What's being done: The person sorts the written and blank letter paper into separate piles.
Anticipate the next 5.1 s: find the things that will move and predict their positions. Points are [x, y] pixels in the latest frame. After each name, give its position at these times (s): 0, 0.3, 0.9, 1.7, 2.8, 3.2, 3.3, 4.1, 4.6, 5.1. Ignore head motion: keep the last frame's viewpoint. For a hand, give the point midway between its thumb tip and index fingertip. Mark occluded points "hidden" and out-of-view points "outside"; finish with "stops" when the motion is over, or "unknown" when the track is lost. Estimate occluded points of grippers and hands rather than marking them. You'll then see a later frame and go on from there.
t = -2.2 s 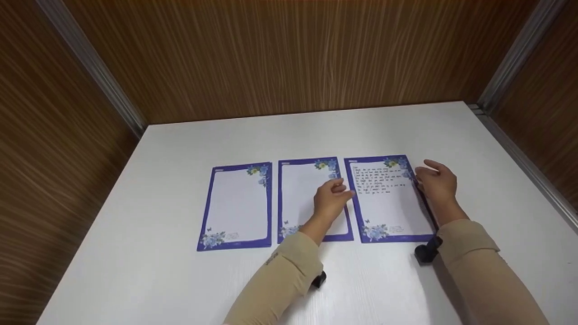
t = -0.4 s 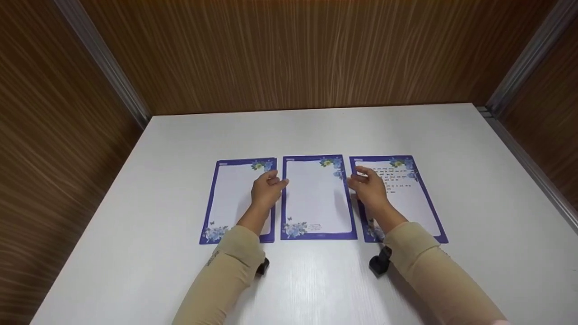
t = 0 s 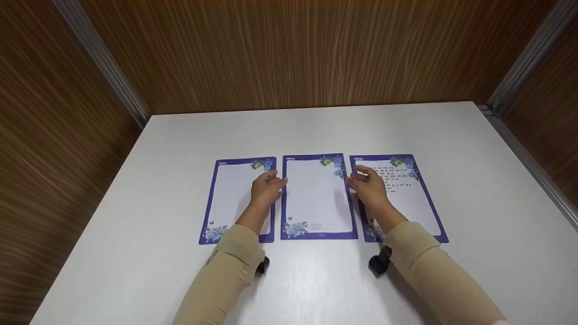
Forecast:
blank purple-bordered letter paper: [317, 196] [317, 196] [316, 198] [287, 193] [249, 196] [244, 197] stops
left hand: [287, 173] [286, 172] [288, 179] [260, 179] [223, 181] [218, 182] [218, 182] [214, 182] [226, 179] [260, 178]
right hand: [356, 171] [357, 170] [349, 175] [323, 177] [288, 180] [283, 183] [281, 182] [282, 183] [294, 180] [317, 175]

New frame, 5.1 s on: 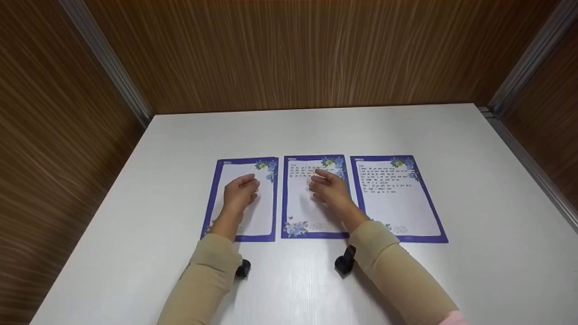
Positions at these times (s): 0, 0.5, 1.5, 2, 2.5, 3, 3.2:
purple-bordered letter paper with short handwritten text: [317, 196] [317, 196] [317, 196] [317, 192] [317, 193] [324, 187] [329, 187]
left hand: [261, 177] [282, 177] [289, 176] [288, 174] [291, 180] [294, 180] [298, 180]
right hand: [318, 175] [338, 173] [358, 172] [358, 170] [353, 173] [355, 175] [362, 175]

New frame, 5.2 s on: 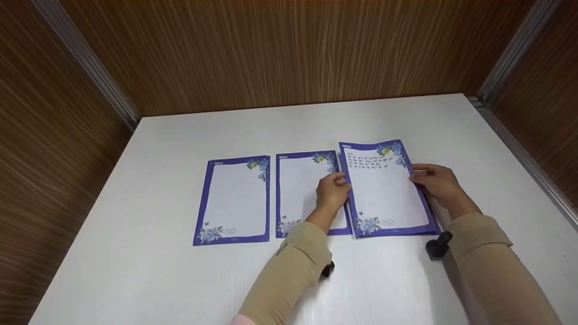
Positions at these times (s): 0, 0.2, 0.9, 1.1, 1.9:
left hand: [353, 177] [355, 180] [354, 182] [355, 181] [329, 169]
right hand: [415, 169] [417, 170] [424, 170] [427, 170] [411, 156]

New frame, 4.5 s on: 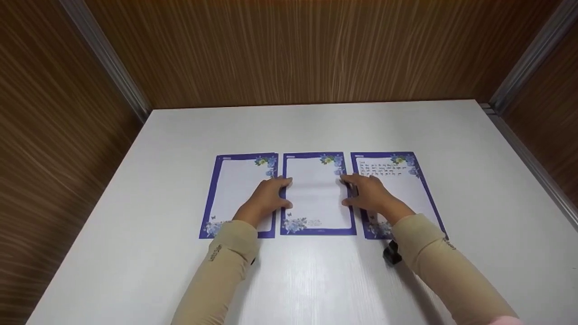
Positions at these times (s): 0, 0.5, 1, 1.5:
left hand: [297, 189] [297, 188] [290, 175] [285, 172]
right hand: [346, 187] [346, 187] [352, 174] [349, 174]

